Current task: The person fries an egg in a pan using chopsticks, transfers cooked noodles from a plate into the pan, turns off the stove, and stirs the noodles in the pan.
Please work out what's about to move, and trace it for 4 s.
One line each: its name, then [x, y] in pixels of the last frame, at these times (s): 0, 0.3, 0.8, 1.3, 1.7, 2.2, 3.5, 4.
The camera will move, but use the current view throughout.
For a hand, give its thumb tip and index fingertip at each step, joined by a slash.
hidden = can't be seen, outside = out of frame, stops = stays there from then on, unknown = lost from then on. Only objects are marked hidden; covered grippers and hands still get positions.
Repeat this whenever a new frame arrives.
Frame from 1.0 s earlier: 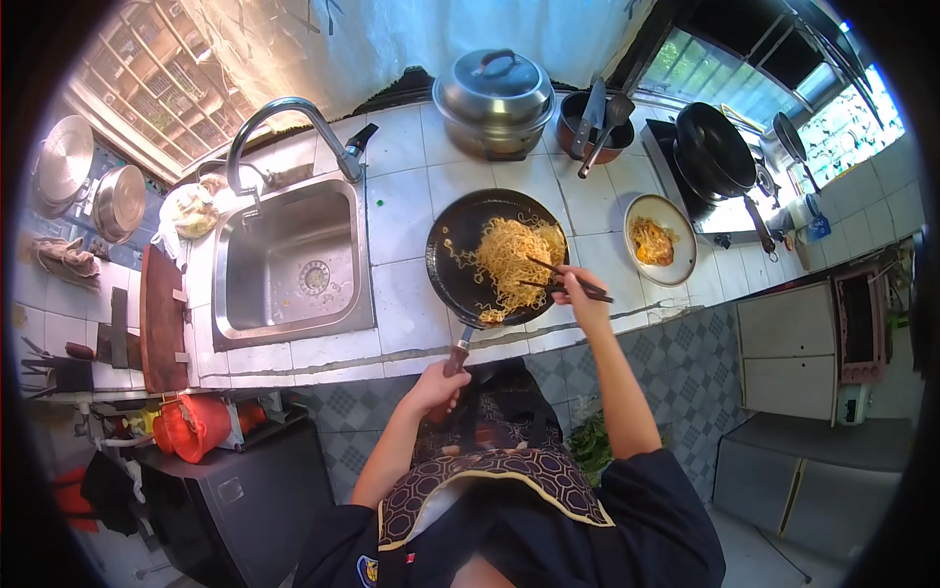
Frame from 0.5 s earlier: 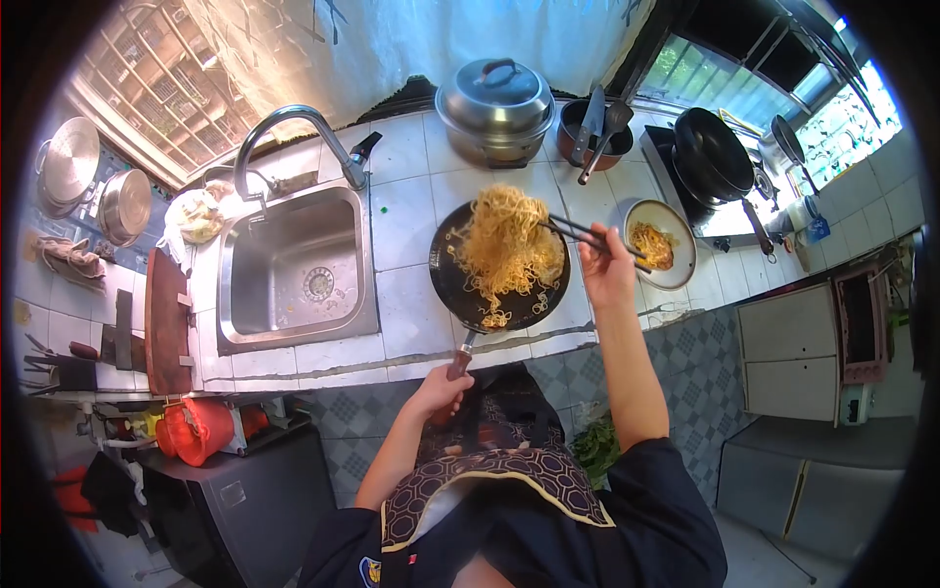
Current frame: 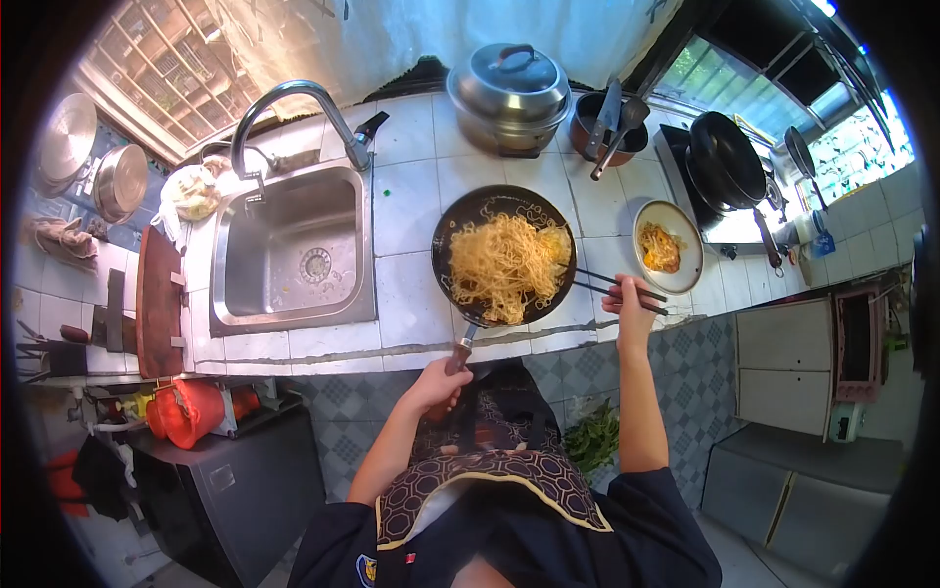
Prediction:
pair of dark chopsticks: [618, 291] [548, 275] [557, 301] [533, 293] [560, 321] [525, 273] [705, 313] [764, 291]
left hand: [472, 376]/[466, 377] [473, 375]/[467, 378] [473, 375]/[467, 376] [473, 376]/[468, 376] [474, 376]/[468, 376] [472, 377]/[467, 376] [477, 323]/[467, 311] [657, 331]/[650, 333]
right hand: [623, 278]/[614, 277] [555, 264]/[548, 263] [550, 290]/[548, 289] [527, 290]/[523, 284] [554, 306]/[552, 303] [531, 281]/[528, 276] [706, 314]/[709, 306] [771, 292]/[766, 288]

